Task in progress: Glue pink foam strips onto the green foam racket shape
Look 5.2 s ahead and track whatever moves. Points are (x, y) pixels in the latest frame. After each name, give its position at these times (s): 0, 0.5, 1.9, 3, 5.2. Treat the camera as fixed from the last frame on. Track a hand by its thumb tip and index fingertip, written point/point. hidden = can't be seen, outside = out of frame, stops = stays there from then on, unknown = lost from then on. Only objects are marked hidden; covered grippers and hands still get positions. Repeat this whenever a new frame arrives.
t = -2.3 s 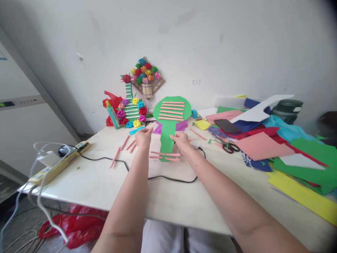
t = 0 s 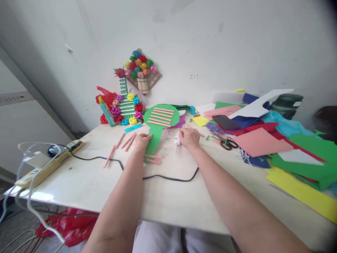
green foam racket shape with pink strips: (160, 123) (160, 123) (161, 122) (174, 120) (163, 134)
left hand: (153, 136)/(150, 138) (153, 136)/(150, 138) (153, 135)/(150, 137) (149, 119)/(144, 123) (149, 125)/(148, 126)
right hand: (181, 133)/(181, 133) (179, 134)/(180, 136) (195, 126)/(193, 125) (190, 123)/(191, 122) (189, 133)/(191, 130)

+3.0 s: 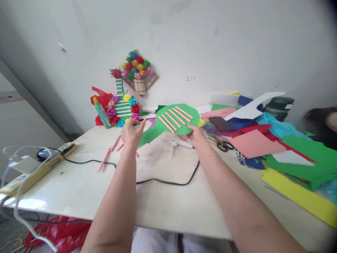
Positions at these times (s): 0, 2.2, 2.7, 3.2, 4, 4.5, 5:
green foam racket shape with pink strips: (171, 122) (160, 136) (159, 145) (160, 138) (164, 150) (162, 153) (163, 153)
white hot glue gun with black cord: (181, 143) hidden (187, 132) (189, 136) (192, 141) stops
pink foam strip: (194, 132) (194, 132) (194, 132) (194, 132) (194, 132) (186, 114) (162, 125)
left hand: (145, 121)/(140, 125) (146, 127)/(145, 127) (148, 131)/(147, 132) (148, 128)/(147, 129) (156, 136)/(153, 137) (156, 138)/(153, 139) (153, 138)/(148, 141)
right hand: (187, 125)/(188, 124) (186, 135)/(188, 132) (187, 140)/(189, 139) unknown

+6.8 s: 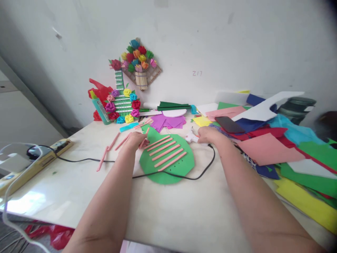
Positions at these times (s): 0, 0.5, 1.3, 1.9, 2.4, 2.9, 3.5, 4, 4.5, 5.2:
green foam racket shape with pink strips: (165, 153) (166, 149) (162, 139) (149, 127) (159, 148) (168, 157) (165, 160) stops
white hot glue gun with black cord: (195, 137) (199, 136) (200, 137) stops
pink foam strip: (145, 137) (144, 136) (143, 129) (127, 123) (142, 131) (155, 136) (156, 131) (163, 135) (162, 139) (162, 141)
left hand: (149, 135)/(147, 137) (148, 135)/(146, 136) (146, 125)/(145, 128) (129, 120)/(129, 122) (146, 130)/(145, 131) (159, 135)/(157, 137) (157, 133)/(155, 136) (161, 138)/(160, 139) (156, 141)/(155, 141) (156, 142)/(153, 145)
right hand: (201, 142)/(200, 140) (204, 138)/(205, 136) (180, 142)/(182, 143) (172, 168)/(172, 170) (189, 154)/(189, 157) (185, 136)/(185, 138) (186, 144)/(188, 147) (172, 133)/(172, 129) (171, 138)/(170, 138) (172, 141)/(170, 141)

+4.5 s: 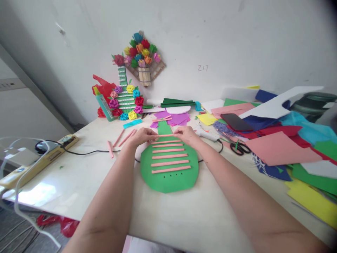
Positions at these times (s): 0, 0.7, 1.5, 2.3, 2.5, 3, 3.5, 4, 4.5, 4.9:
right hand: (175, 135)/(173, 135) (175, 138)/(174, 138) (179, 133)/(176, 134) (182, 139)/(175, 138) stops

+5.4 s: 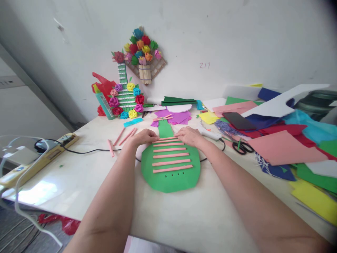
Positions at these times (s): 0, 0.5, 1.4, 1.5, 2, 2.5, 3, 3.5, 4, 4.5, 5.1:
pink foam strip: (167, 138) (167, 138) (167, 138) (167, 138) (167, 138) (167, 137) (150, 123) (139, 128) (145, 130) (152, 133) (150, 131)
left hand: (159, 140)/(157, 142) (159, 140)/(157, 142) (160, 140)/(157, 142) (160, 140)/(157, 143) (160, 139)/(157, 141) (159, 139)/(158, 140) (148, 127)/(147, 127) (136, 128)/(131, 127) (133, 121)/(132, 119) (137, 121)/(125, 109) (152, 134)/(148, 121)
right hand: (179, 137)/(174, 138) (179, 138)/(174, 140) (180, 138)/(174, 140) (180, 138)/(174, 140) (179, 137)/(174, 135) (180, 135)/(175, 134) (182, 131)/(178, 130) stops

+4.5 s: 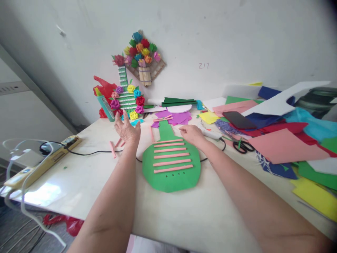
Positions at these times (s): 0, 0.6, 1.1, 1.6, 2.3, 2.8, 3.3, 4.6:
pink foam strip: (153, 134) (151, 131) (150, 129) (175, 128) (181, 123) (176, 125) (170, 128) (168, 137)
left hand: (138, 122)/(126, 111) (153, 135)/(149, 122) (151, 129)/(146, 117) (170, 132)/(171, 118) (155, 119)/(150, 121) (173, 128)/(172, 130) (168, 132)/(167, 131) (164, 139)/(160, 139)
right hand: (181, 132)/(179, 130) (181, 132)/(178, 131) (180, 130)/(178, 129) (176, 122)/(175, 128) (183, 116)/(183, 121) (174, 122)/(176, 125) (177, 125)/(179, 127) (176, 137)/(175, 138)

